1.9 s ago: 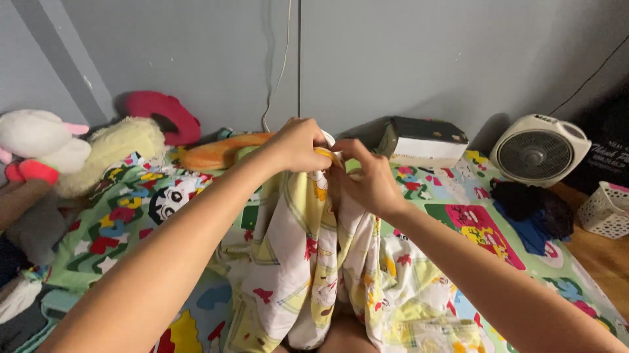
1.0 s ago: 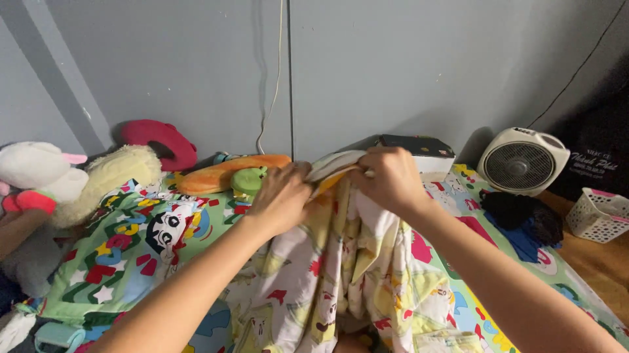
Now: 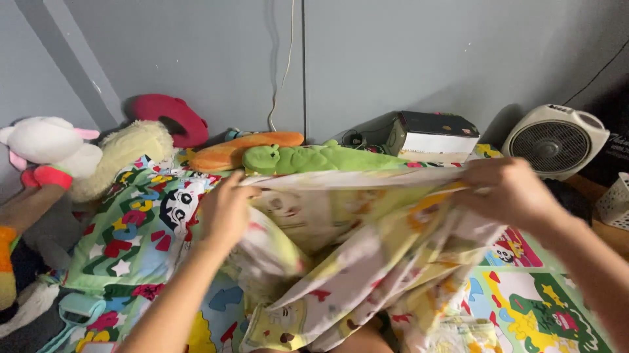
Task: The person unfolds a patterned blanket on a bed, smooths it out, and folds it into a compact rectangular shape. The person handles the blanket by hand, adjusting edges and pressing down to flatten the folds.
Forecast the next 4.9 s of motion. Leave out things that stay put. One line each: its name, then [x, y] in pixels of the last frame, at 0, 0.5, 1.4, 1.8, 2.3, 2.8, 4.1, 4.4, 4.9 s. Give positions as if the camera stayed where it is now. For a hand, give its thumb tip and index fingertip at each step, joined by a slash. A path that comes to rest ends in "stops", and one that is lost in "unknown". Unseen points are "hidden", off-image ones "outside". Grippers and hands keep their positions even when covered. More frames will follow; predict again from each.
white and yellow cartoon-patterned blanket: [359, 255] [379, 262] [389, 263] [407, 252] [416, 245] [412, 238] [396, 233] [398, 236] [401, 246]
left hand: [240, 204]/[256, 197] [261, 272]/[265, 268] [334, 273]/[327, 265] [356, 315]/[364, 306] [293, 322]/[283, 314] [239, 332]/[228, 322] [291, 241]/[259, 215] [259, 254]/[270, 227] [253, 240]/[250, 233]
right hand: [456, 193]/[470, 194] [470, 177]/[470, 176] [449, 179]/[457, 184] [504, 142]/[505, 150] [495, 140]/[506, 141] [524, 137]/[522, 134] [508, 141]/[509, 137] [517, 144]/[518, 140] [533, 148]/[535, 148]

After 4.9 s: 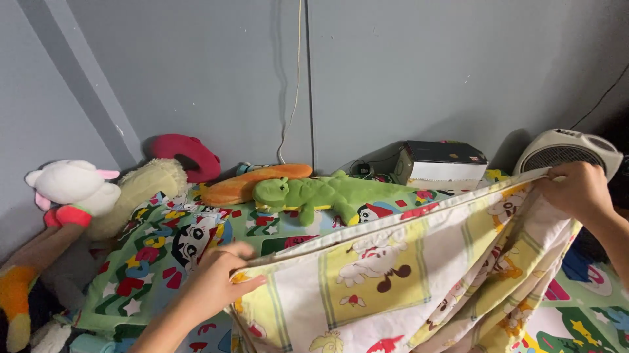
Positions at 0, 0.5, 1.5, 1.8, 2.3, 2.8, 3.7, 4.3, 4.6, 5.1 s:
white and yellow cartoon-patterned blanket: [413, 284] [353, 182] [359, 269] [366, 267] [365, 268] [364, 272] [375, 244] [404, 172] [479, 190] [420, 190]
left hand: [263, 281]/[260, 274] [165, 90]/[149, 92] [256, 155]/[272, 150] [352, 192]/[361, 183] [348, 198]/[354, 135] [348, 183]/[357, 128] [332, 274]/[329, 261] [207, 193]/[208, 179] [140, 180]/[136, 194] [124, 164]/[122, 169]
right hand: [540, 179]/[543, 179] [516, 10]/[518, 29] [484, 160]/[455, 157] [395, 182]/[369, 187] [372, 199]/[355, 182] [380, 198]/[361, 192] [405, 106]/[400, 86] outside outside outside

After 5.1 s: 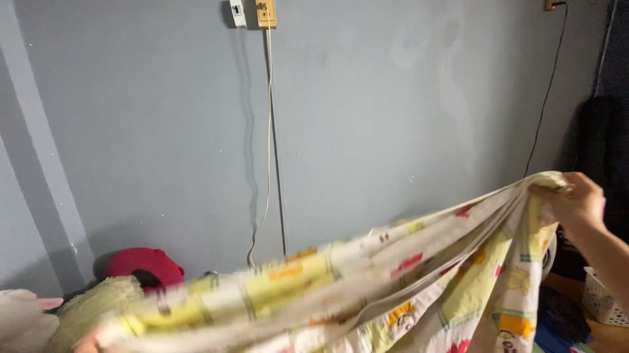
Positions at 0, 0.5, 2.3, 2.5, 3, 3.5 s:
white and yellow cartoon-patterned blanket: [393, 299] [327, 298] [398, 289] [292, 237] [293, 214] outside
left hand: [66, 301]/[62, 306] [73, 290]/[65, 286] unknown
right hand: [536, 178]/[556, 173] [517, 211]/[540, 210] [449, 228]/[461, 225] [443, 152]/[457, 150] [495, 169]/[509, 159] outside

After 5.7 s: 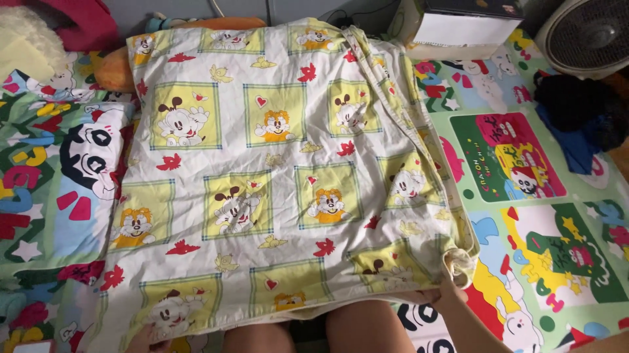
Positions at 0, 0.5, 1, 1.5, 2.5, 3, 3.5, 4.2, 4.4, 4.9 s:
white and yellow cartoon-patterned blanket: [290, 181] [287, 171] [285, 168] [281, 165] [278, 168] [279, 167] [280, 165] [281, 172] [287, 168] [287, 168]
left hand: [152, 315]/[165, 317] [104, 291]/[115, 300] [99, 298]/[98, 288] [69, 264]/[74, 278] [111, 285]/[104, 298] [106, 289]/[93, 312] [92, 271]/[101, 287] [91, 290]/[78, 302] [129, 246]/[132, 249] [287, 105]/[281, 95]
right hand: [438, 263]/[443, 282] [473, 254]/[473, 258] [488, 239]/[489, 250] [487, 227]/[488, 233] [471, 246]/[476, 253] [470, 248]/[474, 255] [476, 242]/[486, 245] [494, 254]/[502, 260] [486, 224]/[484, 228] [396, 112]/[394, 104]

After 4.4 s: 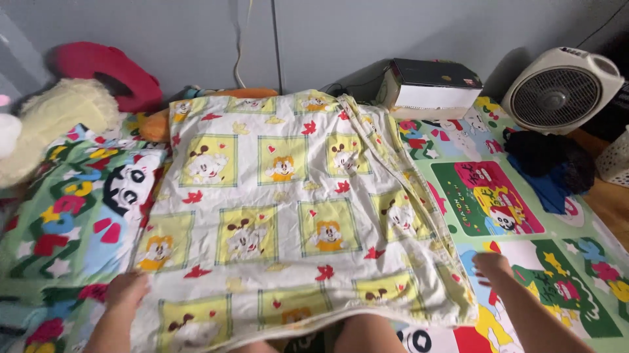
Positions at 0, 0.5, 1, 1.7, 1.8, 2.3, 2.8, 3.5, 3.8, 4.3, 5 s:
white and yellow cartoon-patterned blanket: [293, 206] [293, 206] [301, 195] [301, 180] [302, 189] [305, 179] [303, 183] [303, 180] [301, 194] [290, 197] [287, 210]
left hand: [148, 270]/[150, 274] [294, 153]/[289, 146] [316, 153]/[302, 115] [315, 159]/[301, 122] [310, 151]/[302, 122] [314, 158]/[304, 126] [316, 164]/[304, 128] [314, 162]/[302, 127] [313, 164]/[300, 124] [290, 243]/[282, 221] [239, 345]/[195, 352]
right hand: [473, 257]/[472, 261] [386, 160]/[385, 153] [350, 124]/[349, 108] [341, 108]/[339, 105] [343, 110]/[341, 107] [381, 98]/[380, 99] [394, 111]/[390, 100] [385, 147]/[379, 132] [386, 169]/[390, 150] [406, 223]/[411, 202] [388, 336]/[423, 315]

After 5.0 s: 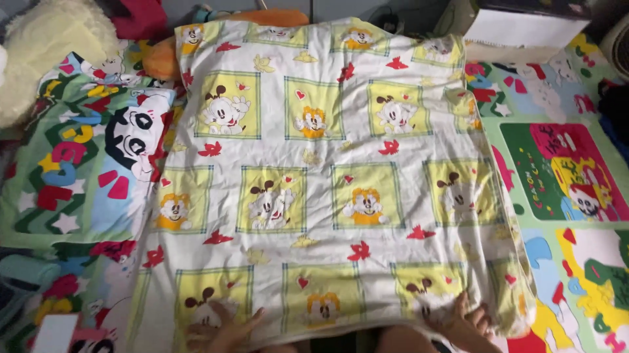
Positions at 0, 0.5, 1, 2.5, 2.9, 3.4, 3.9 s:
white and yellow cartoon-patterned blanket: [319, 172] [320, 172] [323, 180] stops
left hand: [265, 312]/[221, 313] [273, 286]/[242, 296] [274, 300]/[261, 302] [257, 314]/[275, 285] [248, 336]/[261, 308] [294, 326]/[293, 318] [237, 295]/[242, 291]
right hand: [422, 314]/[464, 297] [447, 307]/[431, 328] [440, 304]/[428, 316] [436, 307]/[416, 282] [453, 351]/[430, 318] [381, 329]/[374, 321] [437, 300]/[430, 292]

